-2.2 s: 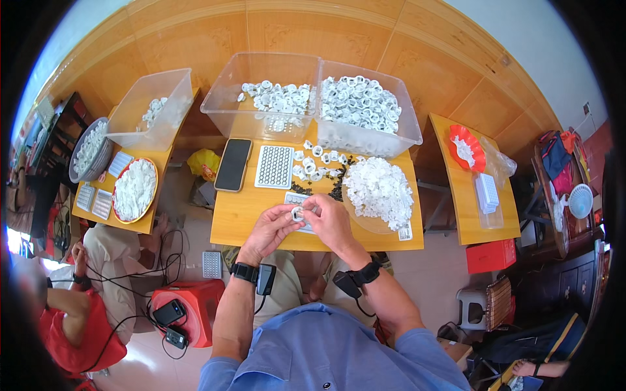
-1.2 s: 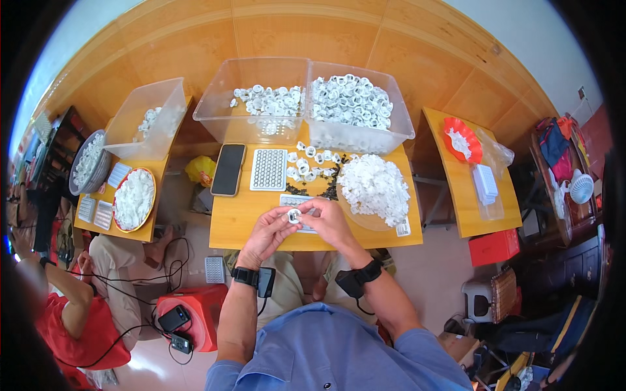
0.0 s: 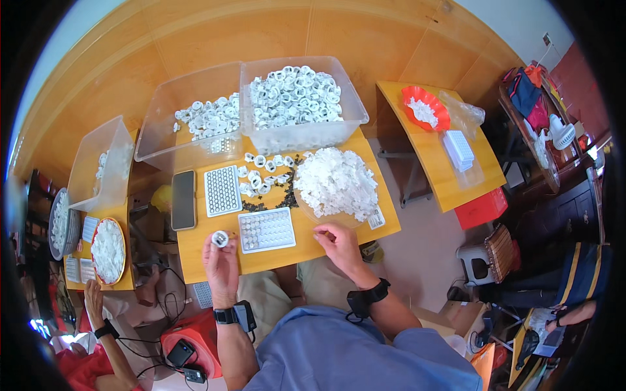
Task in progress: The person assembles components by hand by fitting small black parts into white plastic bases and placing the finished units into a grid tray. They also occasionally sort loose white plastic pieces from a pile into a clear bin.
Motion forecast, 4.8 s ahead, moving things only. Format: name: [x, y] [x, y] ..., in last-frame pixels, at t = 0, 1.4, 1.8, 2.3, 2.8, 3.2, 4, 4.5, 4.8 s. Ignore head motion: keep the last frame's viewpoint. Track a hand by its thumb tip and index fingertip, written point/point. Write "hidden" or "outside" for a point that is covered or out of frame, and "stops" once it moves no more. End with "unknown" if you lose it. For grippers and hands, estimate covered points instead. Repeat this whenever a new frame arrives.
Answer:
white round plastic base: [220, 239] [238, 229] [237, 229] [237, 229] [237, 229] [233, 231] [255, 232] stops
small white plastic cap: hidden hidden hidden hidden [336, 226] [334, 224] [253, 229] [255, 233] [254, 234]
left hand: [216, 244]/[219, 232] [229, 234]/[234, 223] [229, 233]/[234, 223] [229, 233]/[234, 223] [228, 234]/[233, 224] [222, 237]/[227, 227] [244, 234]/[251, 225] [246, 234]/[253, 224] [251, 235]/[254, 226]
right hand: [316, 234]/[315, 229] [355, 212]/[356, 209] [349, 210]/[352, 209] [346, 217]/[348, 216] [339, 228]/[341, 226] [337, 225]/[337, 222] [261, 229]/[260, 226] stops

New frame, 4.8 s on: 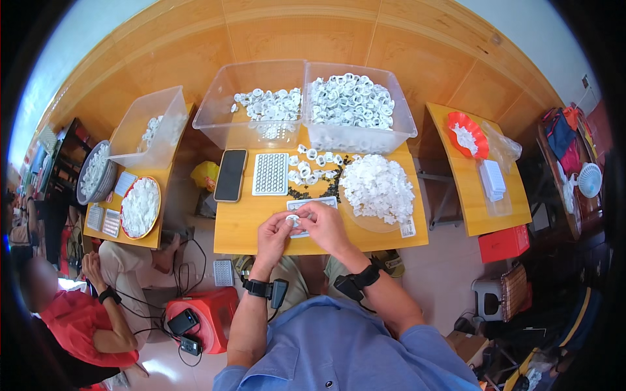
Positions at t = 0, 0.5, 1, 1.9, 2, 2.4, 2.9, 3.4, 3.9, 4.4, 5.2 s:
white round plastic base: [292, 221] [293, 223] [294, 219] [293, 223] [294, 223] [294, 204] hidden hidden hidden hidden hidden
white round plastic base: [312, 179] [312, 179] [312, 179] [312, 179] [312, 179] [312, 181] [313, 183] [313, 186] [293, 211] [296, 217] [287, 213]
left hand: [289, 220]/[294, 213] [291, 221]/[295, 215] [294, 223]/[296, 208] [290, 225]/[295, 215] [290, 225]/[295, 215] [289, 218]/[289, 202] [291, 220]/[296, 215] [291, 220]/[295, 217] [290, 222]/[289, 208] [290, 223]/[292, 213] [276, 215]/[283, 207]
right hand: [301, 218]/[301, 211] [300, 220]/[302, 216] [302, 218]/[303, 214] [300, 220]/[302, 217] [300, 221]/[302, 217] [300, 191]/[301, 188] [315, 176]/[314, 171] [321, 180]/[319, 180] [301, 209]/[300, 208] [301, 220]/[302, 217] [307, 228]/[308, 228]

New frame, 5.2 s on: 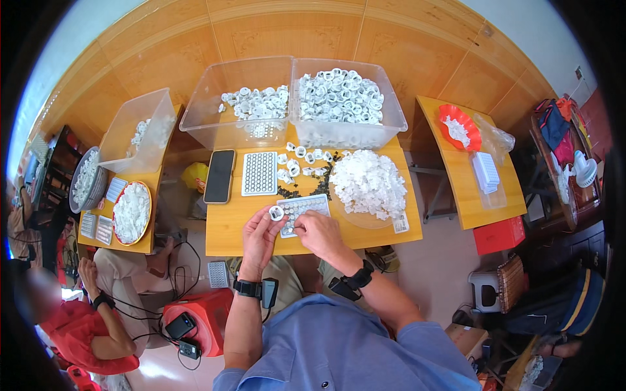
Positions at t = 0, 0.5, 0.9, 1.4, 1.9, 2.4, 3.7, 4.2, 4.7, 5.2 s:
left hand: [267, 215]/[273, 207] [275, 217]/[282, 209] [277, 218]/[283, 209] [276, 216]/[283, 209] [270, 214]/[277, 206] [273, 215]/[281, 207] [279, 218]/[285, 210] [280, 219]/[288, 212] [278, 216]/[285, 210] [277, 216]/[283, 209]
right hand: [298, 227]/[299, 227] [293, 218]/[295, 217] [291, 219]/[294, 219] [293, 216]/[293, 216] [294, 231]/[296, 228] [298, 216]/[298, 212] [291, 216]/[294, 214] [291, 217]/[293, 211] [370, 208]/[373, 204] [372, 210]/[373, 200]

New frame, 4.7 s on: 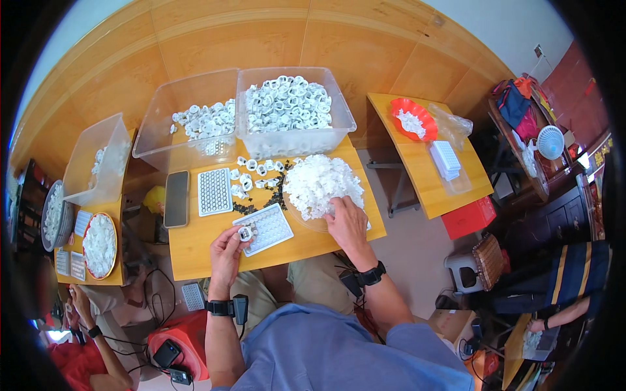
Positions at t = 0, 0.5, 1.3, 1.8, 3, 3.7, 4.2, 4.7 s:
small white plastic cap: hidden hidden [328, 214] [329, 211] [248, 231] [248, 234] stops
right hand: [329, 212]/[330, 208] [331, 214]/[331, 204] [331, 217]/[331, 212] [328, 215]/[330, 208] [254, 231]/[253, 227] [256, 233]/[253, 232] stops

